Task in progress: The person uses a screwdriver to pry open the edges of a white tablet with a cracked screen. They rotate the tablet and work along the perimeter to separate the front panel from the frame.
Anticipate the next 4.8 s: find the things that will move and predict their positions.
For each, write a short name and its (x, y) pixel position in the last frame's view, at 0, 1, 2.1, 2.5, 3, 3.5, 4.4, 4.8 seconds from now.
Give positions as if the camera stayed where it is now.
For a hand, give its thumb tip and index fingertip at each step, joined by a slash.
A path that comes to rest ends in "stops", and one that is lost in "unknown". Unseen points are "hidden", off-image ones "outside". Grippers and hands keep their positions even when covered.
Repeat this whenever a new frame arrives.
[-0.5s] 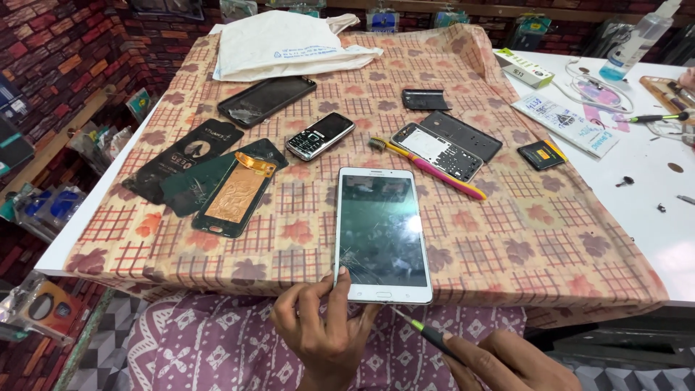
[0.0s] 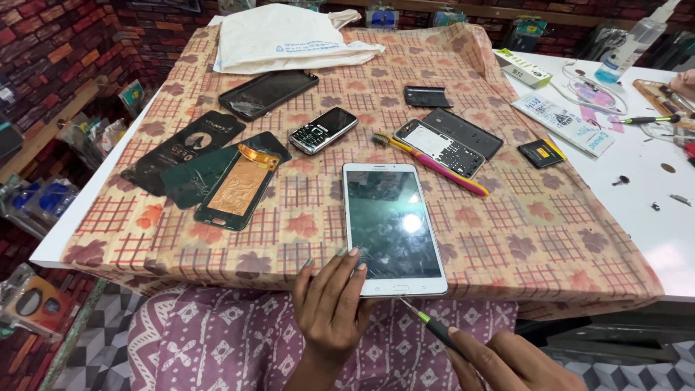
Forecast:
black and green screwdriver: (439, 330) (431, 339) (421, 336) (409, 335) (420, 333) (423, 339) (409, 338) (413, 339)
left hand: (376, 289)/(363, 266) (370, 277)/(364, 276) (369, 277)/(371, 273) (375, 279)/(371, 273) (401, 213)/(383, 165) (434, 207)/(395, 172) (432, 208)/(396, 176) (433, 202)/(395, 169)
right hand: (457, 352)/(464, 329) (438, 358)/(437, 318) (419, 346)/(424, 320) (409, 347)/(406, 321) (426, 347)/(421, 321) (432, 356)/(421, 326) (411, 353)/(411, 326) (414, 351)/(419, 324)

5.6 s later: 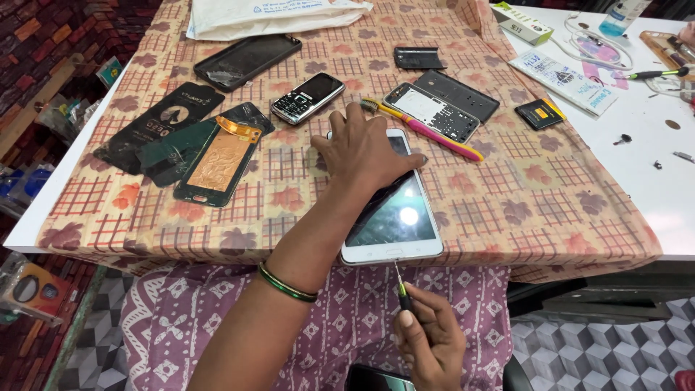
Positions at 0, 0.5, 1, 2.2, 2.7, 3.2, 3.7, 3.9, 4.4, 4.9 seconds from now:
white tablet with cracked screen: (383, 194) (371, 197) (367, 197) (393, 189) (388, 193) (371, 188) (378, 192) stops
black and green screwdriver: (405, 301) (442, 284) (387, 285) (457, 245) (472, 235) (428, 279) (413, 287) (414, 291) (413, 286) (416, 283)
left hand: (421, 166)/(383, 133) (381, 148)/(317, 113) (341, 135)/(312, 135) (357, 234)/(365, 135) (348, 243)/(334, 157) (360, 258)/(307, 177) (364, 279)/(321, 188) (373, 280)/(321, 194) (367, 268)/(321, 195) (360, 267)/(321, 194)
right hand: (406, 316)/(408, 289) (444, 290)/(450, 269) (396, 280)/(395, 263) (445, 248)/(451, 229) (477, 243)/(474, 217) (432, 292)/(435, 259) (420, 303)/(417, 273) (422, 309)/(419, 278) (421, 305)/(417, 275) (423, 295)/(419, 270)

